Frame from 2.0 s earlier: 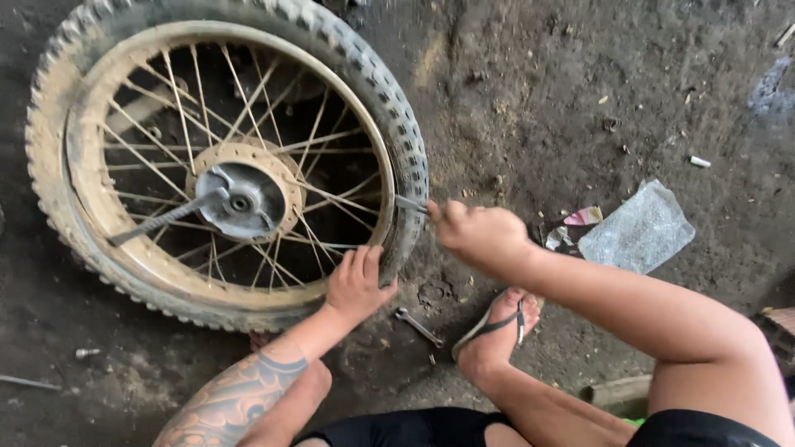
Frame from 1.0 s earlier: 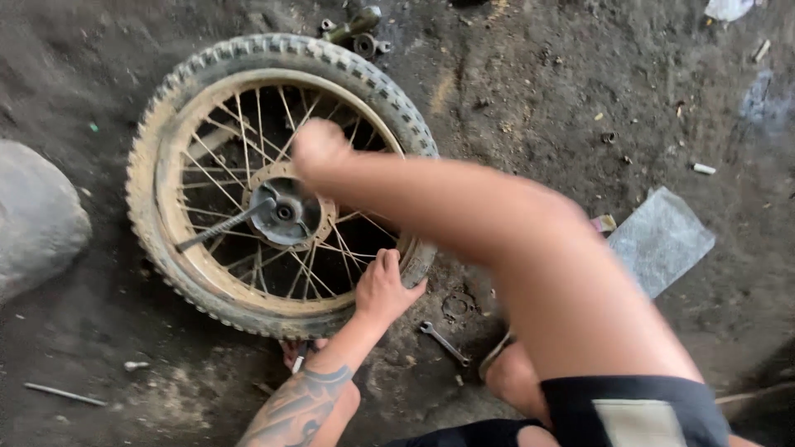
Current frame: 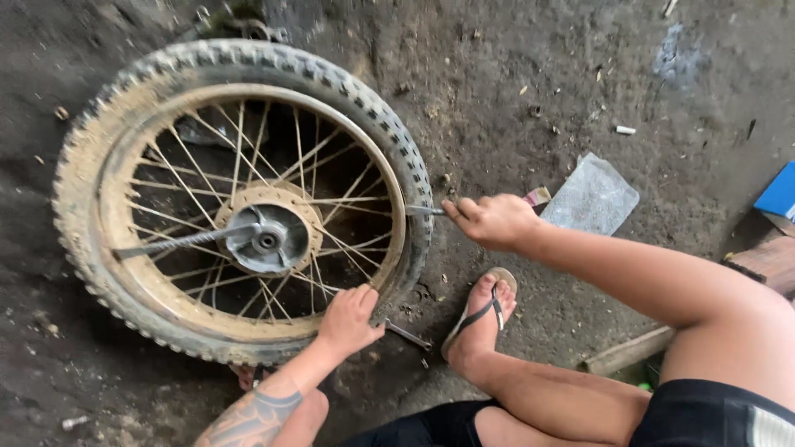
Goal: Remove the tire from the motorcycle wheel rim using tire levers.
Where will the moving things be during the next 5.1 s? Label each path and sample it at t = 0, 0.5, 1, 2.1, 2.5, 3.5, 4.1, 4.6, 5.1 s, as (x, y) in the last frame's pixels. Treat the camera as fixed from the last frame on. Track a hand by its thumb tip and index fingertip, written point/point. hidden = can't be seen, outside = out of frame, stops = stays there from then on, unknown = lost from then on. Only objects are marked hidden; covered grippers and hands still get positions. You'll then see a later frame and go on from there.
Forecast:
spoked motorcycle wheel with knobby tire: (244, 205) (243, 201) (245, 199) (156, 170) (144, 183) (135, 176) (106, 155) (135, 184) (151, 185)
steel tire lever: (435, 211) (421, 214) (423, 230) (406, 198) (364, 210) (357, 219) (258, 191) (347, 191) (395, 195)
left hand: (383, 328)/(372, 307) (383, 322)/(369, 304) (385, 318)/(368, 301) (246, 343)/(252, 308) (313, 302)/(285, 275) (313, 300)/(291, 278) (302, 285)/(281, 271) (312, 295)/(280, 278) (285, 326)/(262, 297)
right hand: (473, 222)/(447, 208) (451, 229)/(443, 227) (409, 211)/(411, 214) (419, 212)/(405, 196) (388, 227)/(367, 202) (392, 199)/(354, 212) (100, 193)/(136, 176) (254, 220)/(264, 213) (434, 167)/(418, 187)

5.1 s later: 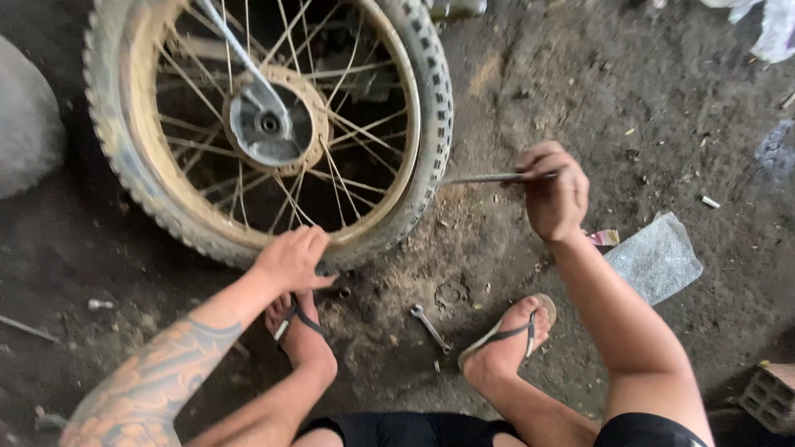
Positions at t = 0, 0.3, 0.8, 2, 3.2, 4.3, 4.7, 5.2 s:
steel tire lever: (499, 178) (476, 188) (442, 197) (383, 172) (465, 220) (453, 195) (432, 198) (404, 172)
left hand: (331, 279)/(323, 244) (330, 280)/(318, 246) (334, 277)/(319, 247) (328, 282)/(313, 248) (334, 276)/(321, 245) (331, 275)/(335, 233) (330, 275)/(342, 230) (331, 275)/(342, 231)
right hand: (550, 160)/(523, 176) (503, 196)/(503, 198) (467, 213)/(452, 201) (276, 170)/(295, 163) (478, 231)/(469, 217) (474, 212)/(462, 200) (436, 231)/(433, 226) (386, 237)/(417, 240)

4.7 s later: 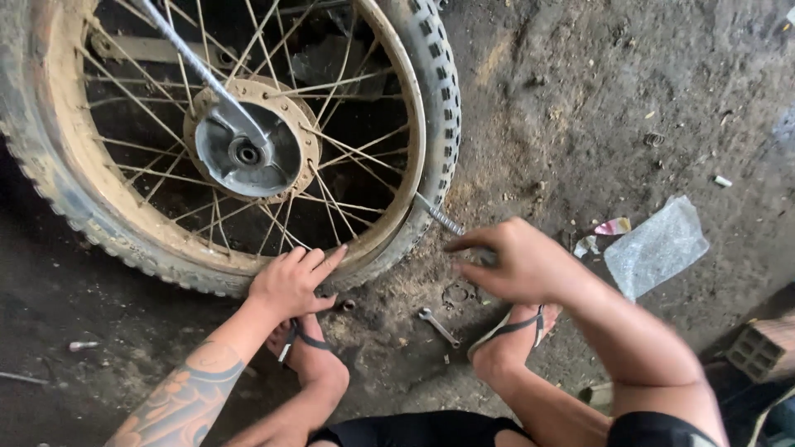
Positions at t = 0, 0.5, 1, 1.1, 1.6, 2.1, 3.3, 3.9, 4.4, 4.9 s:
spoked motorcycle wheel with knobby tire: (234, 122) (231, 113) (221, 104) (215, 103) (224, 109) (208, 126) (196, 100) (202, 106) (234, 101) (217, 104)
steel tire lever: (450, 225) (422, 207) (467, 200) (476, 199) (519, 192) hidden (439, 108) (421, 138) (456, 117) (436, 118)
left hand: (335, 293)/(344, 247) (336, 293)/(344, 248) (345, 285)/(347, 239) (346, 286)/(346, 240) (337, 289)/(321, 246) (302, 300)/(293, 260) (386, 249)/(367, 229) (392, 246)/(370, 220) (396, 235)/(377, 200) (387, 235)/(375, 199)
right hand: (457, 265)/(452, 254) (410, 292)/(441, 284) (273, 148)/(303, 161) (269, 118)/(287, 121) (509, 86)/(506, 87) (391, 218)/(425, 175) (539, 74)/(508, 102) (510, 152)/(477, 167) (500, 84)/(467, 131) (484, 93)/(454, 133)

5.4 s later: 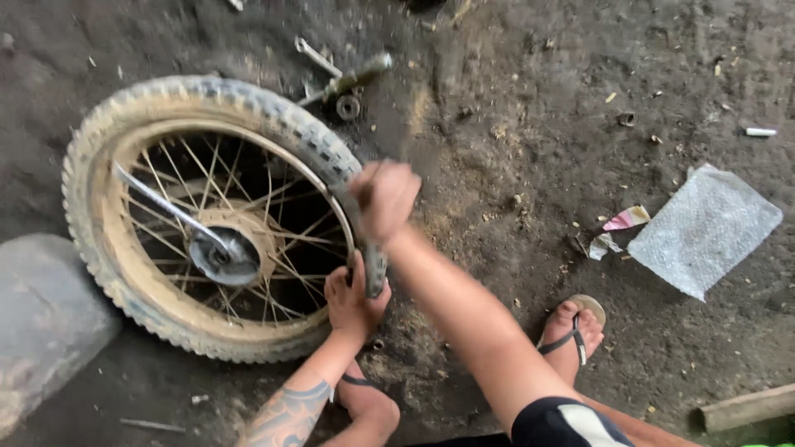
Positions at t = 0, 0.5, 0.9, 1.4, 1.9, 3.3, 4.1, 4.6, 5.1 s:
spoked motorcycle wheel with knobby tire: (224, 221) (225, 219) (230, 218) (226, 218) (229, 224) (239, 216) (240, 228) (243, 233) (249, 227)
steel tire lever: (345, 189) (366, 195) (363, 181) (339, 147) (324, 161) (444, 229) (452, 236) (440, 238) (398, 246)
left hand: (383, 279)/(360, 260) (382, 280)/(362, 250) (384, 285)/(362, 256) (382, 283)/(364, 257) (381, 281)/(361, 249) (237, 319)/(180, 329) (377, 327)/(358, 294) (390, 315)/(361, 296) (393, 314)/(364, 295)
right hand: (378, 173)/(369, 206) (365, 163)/(358, 201) (427, 136)/(411, 165) (398, 83)/(389, 120) (355, 127)/(357, 162) (414, 233)/(393, 213) (472, 232)/(465, 229) (470, 255)/(448, 237) (437, 262)/(407, 247)

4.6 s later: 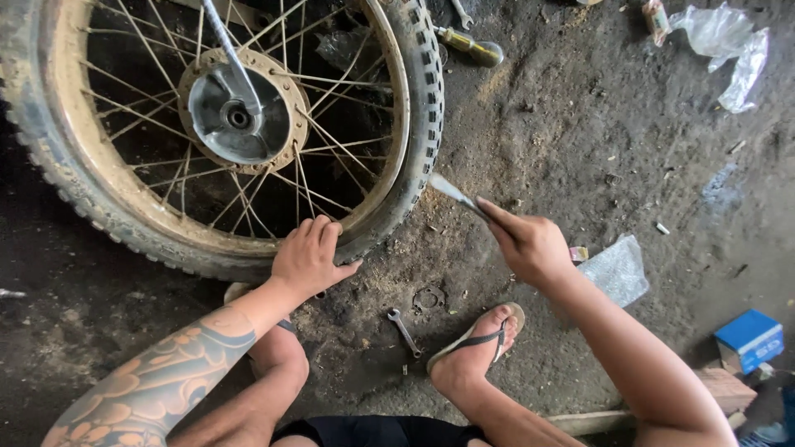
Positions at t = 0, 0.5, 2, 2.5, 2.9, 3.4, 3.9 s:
spoked motorcycle wheel with knobby tire: (224, 97) (226, 96) (220, 103) (218, 97) (221, 97) (218, 101) (218, 126)
steel tire lever: (470, 202) (428, 192) (424, 167) (395, 125) (367, 83) (470, 146) (418, 214)
left hand: (353, 266)/(336, 233) (356, 266)/(339, 234) (354, 261)/(336, 242) (357, 263)/(336, 237) (361, 267)/(337, 234) (351, 272)/(331, 241) (314, 299)/(302, 265)
right hand: (492, 228)/(479, 204) (464, 222)/(441, 197) (471, 193)/(440, 173) (392, 178)/(392, 181) (307, 117)/(324, 126) (493, 159)/(497, 160) (455, 234)/(435, 216)

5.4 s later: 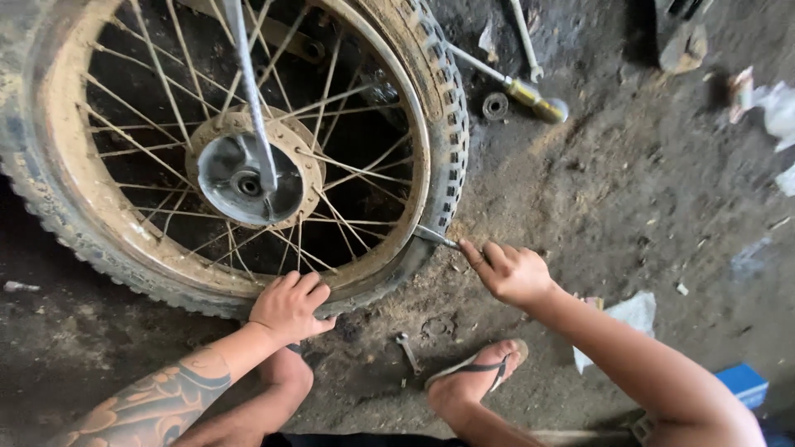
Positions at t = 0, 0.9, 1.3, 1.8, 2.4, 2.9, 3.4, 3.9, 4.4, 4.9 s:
spoked motorcycle wheel with knobby tire: (234, 139) (230, 143) (245, 151) (247, 143) (238, 163) (241, 163) (243, 166) (235, 165) (234, 162) (229, 162)
steel tire lever: (447, 242) (415, 231) (406, 217) (395, 200) (482, 197) (481, 185) (491, 240) (475, 220) (471, 209) (468, 216)
left hand: (336, 315)/(317, 297) (342, 311)/(322, 287) (345, 314)/(330, 286) (344, 312)/(329, 279) (420, 288)/(398, 250) (426, 261)/(413, 242) (425, 266)/(389, 261) stops
right hand: (490, 257)/(465, 242) (459, 284)/(448, 262) (430, 252)/(428, 258) (417, 193)/(443, 190) (511, 213)/(501, 195) (511, 187)/(496, 174) (518, 257)/(508, 239) (515, 242)/(497, 223) (519, 236)/(489, 210) (516, 230)/(484, 214)

